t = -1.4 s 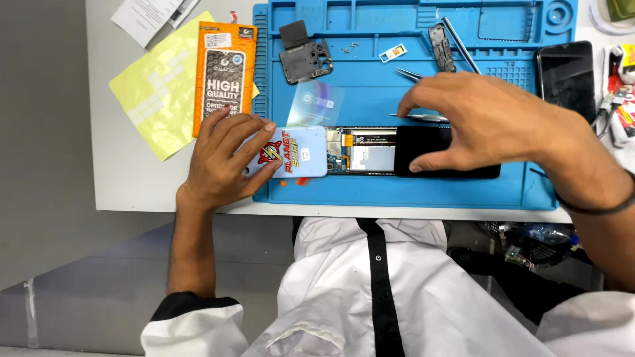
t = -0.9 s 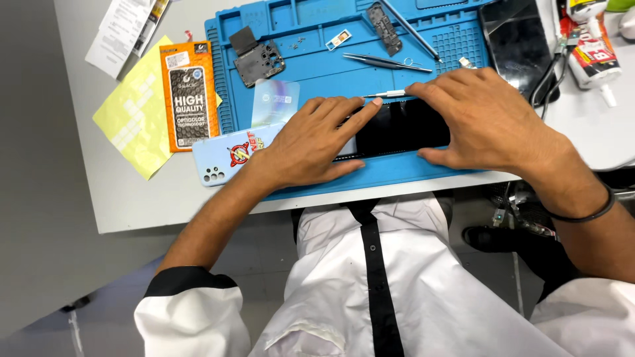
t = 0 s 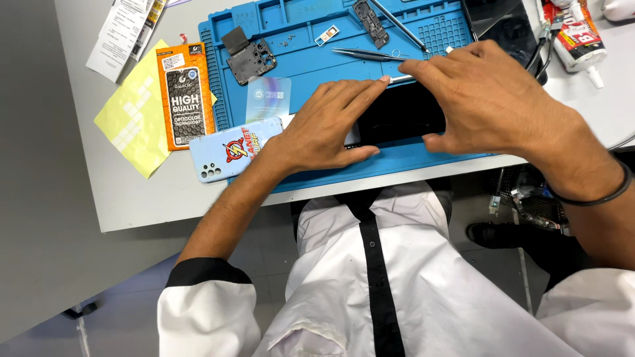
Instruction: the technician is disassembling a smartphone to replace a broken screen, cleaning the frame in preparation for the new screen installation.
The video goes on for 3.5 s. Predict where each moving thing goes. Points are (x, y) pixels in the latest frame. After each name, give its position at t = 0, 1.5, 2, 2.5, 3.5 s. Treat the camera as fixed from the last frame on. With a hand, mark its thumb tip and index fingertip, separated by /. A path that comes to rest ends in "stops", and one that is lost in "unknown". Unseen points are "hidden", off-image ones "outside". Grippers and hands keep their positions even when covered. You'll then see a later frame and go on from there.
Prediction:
replacement screen with silver back and flex cable: (407, 111) (367, 103) (366, 108) (314, 87) (244, 153)
opened smartphone body: (350, 136) hidden (331, 125) stops
silver screwdriver with red cap: (399, 79) hidden (385, 105) stops
left hand: (379, 153)/(386, 81) (377, 145)/(364, 80) (378, 147)/(365, 81) (352, 136)/(326, 67) (310, 174)/(249, 106)
right hand: (426, 138)/(406, 65) (375, 99)/(374, 79) (387, 98)/(376, 77) (383, 87)/(391, 70) (306, 124)/(315, 83)

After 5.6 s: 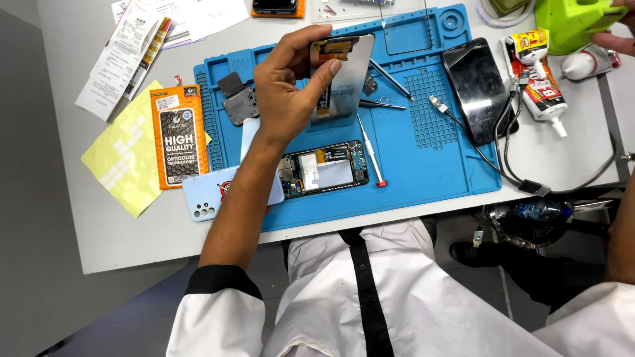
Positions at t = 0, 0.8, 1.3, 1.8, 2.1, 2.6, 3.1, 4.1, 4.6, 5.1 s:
replacement screen with silver back and flex cable: (340, 79) (343, 78) (343, 77) (338, 75) (339, 82) (326, 84) (333, 87) (335, 90) (338, 90) (343, 90)
left hand: (336, 64)/(324, 29) (336, 64)/(332, 38) (338, 64)/(333, 38) (335, 64)/(330, 39) (334, 69)/(329, 40) (325, 72)/(322, 39) (328, 76)/(326, 46) (332, 77)/(328, 53) stops
right hand: (591, 39)/(591, 6) (617, 15)/(618, 16) (623, 41)/(613, 23) unknown

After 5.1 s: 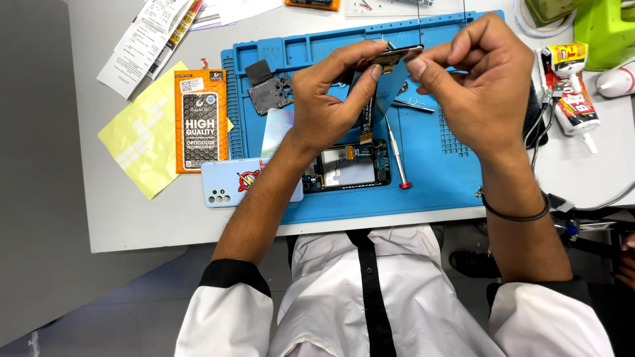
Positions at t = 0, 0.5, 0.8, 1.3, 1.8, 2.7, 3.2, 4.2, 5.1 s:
replacement screen with silver back and flex cable: (388, 83) (380, 85) (385, 78) (333, 55) (380, 55) (439, 47) (438, 53) (446, 57) (437, 50)
left hand: (377, 70)/(380, 45) (377, 67)/(374, 43) (373, 63)/(369, 40) (310, 28)/(296, 5) (356, 1)/outside (435, 1)/(423, 2) (415, 11)/(412, 8) (409, 10)/(402, 9) (401, 14)/(399, 4)
right hand: (409, 60)/(452, 58) (497, 54)/(518, 33) outside (579, 209)/(604, 222) (571, 200)/(576, 223) (585, 241)/(593, 239) (455, 128)/(464, 125) (473, 103)/(475, 102) (455, 171)/(465, 173)

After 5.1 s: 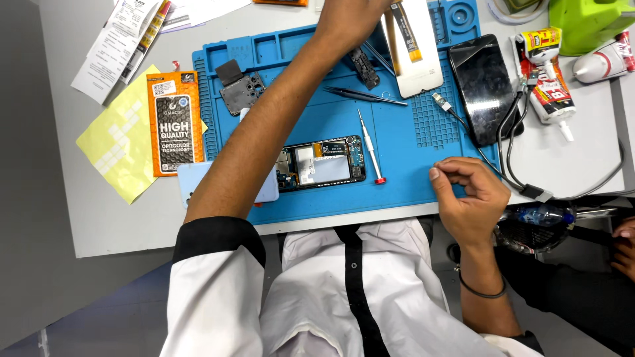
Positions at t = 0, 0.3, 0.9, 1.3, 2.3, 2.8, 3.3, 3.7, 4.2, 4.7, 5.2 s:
replacement screen with silver back and flex cable: (412, 43) (411, 49) (401, 52) (405, 45) (400, 45) (407, 45) (407, 45) (407, 45) (407, 45) (424, 61) (416, 64)
light blue phone back cover with sticker: (228, 183) (228, 183) (228, 183) (228, 183) (214, 193) (150, 143) (162, 137) stops
clear printed protective film: (251, 133) (251, 133) (251, 133) (251, 133) (251, 133) (251, 133) (235, 166) (225, 141) (435, 168) (469, 205) (453, 200)
left hand: (374, 8)/outside (369, 16)/(363, 11) (277, 120)/(263, 71) (279, 140)/(238, 84) (256, 214)/(225, 124) (191, 134)/(113, 78) (280, 211)/(250, 152) (218, 188)/(228, 175) (373, 234)/(385, 210) (404, 77)/(445, 72) (407, 70)/(444, 59)
right hand: (434, 167)/(444, 168) (441, 162)/(444, 162) (424, 184)/(433, 177) (394, 70)/(432, 25) (387, 60)/(422, 7) (366, 80)/(388, 36) (385, 156)/(401, 134) (419, 105)/(430, 96) (519, 168)/(408, 128) (470, 214)/(495, 187) (518, 239)/(469, 208)

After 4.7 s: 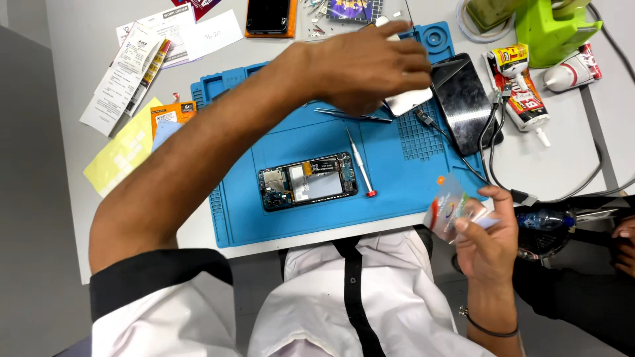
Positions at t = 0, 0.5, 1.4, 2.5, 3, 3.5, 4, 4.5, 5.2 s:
replacement screen with silver back and flex cable: (405, 79) (400, 81) (425, 61) (351, 89) (356, 90) (456, 52) (427, 88) (407, 86) (407, 86)
clear printed protective film: (456, 210) (440, 209) (502, 216) (367, 91) (360, 89) (457, 52) hidden hidden hidden
left hand: (386, 95)/(423, 88) (390, 88)/(424, 76) (389, 78)/(438, 42) (324, 107)/outside (330, 111)/outside (418, 87)/(454, 18) (438, 107)/(468, 91) (388, 88)/(427, 66) (311, 203)/(305, 161)
right hand: (460, 220)/(483, 192) (508, 241)/(460, 213) (489, 213)/(498, 197) (380, 94)/(387, 85) (371, 94)/(383, 87) (456, 135)/(485, 138) (423, 180)/(435, 187) (361, 184)/(369, 171) (346, 203)/(333, 145)

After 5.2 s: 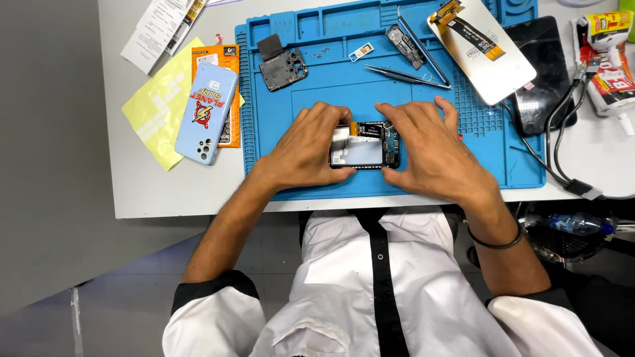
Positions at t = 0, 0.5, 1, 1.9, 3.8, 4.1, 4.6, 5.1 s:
opened smartphone body: (352, 145) (347, 136) (331, 133) (334, 183) (304, 190) (305, 184) (301, 183) (299, 182)
left hand: (349, 170)/(351, 123) (345, 169)/(330, 118) (347, 131)/(340, 89) (288, 149)/(341, 119) (245, 154)/(296, 122) (245, 151)/(295, 118) (244, 152)/(292, 119) (244, 159)/(297, 121)
right hand: (386, 174)/(383, 110) (364, 168)/(396, 99) (314, 163)/(358, 112) (408, 178)/(409, 177) outside outside unknown

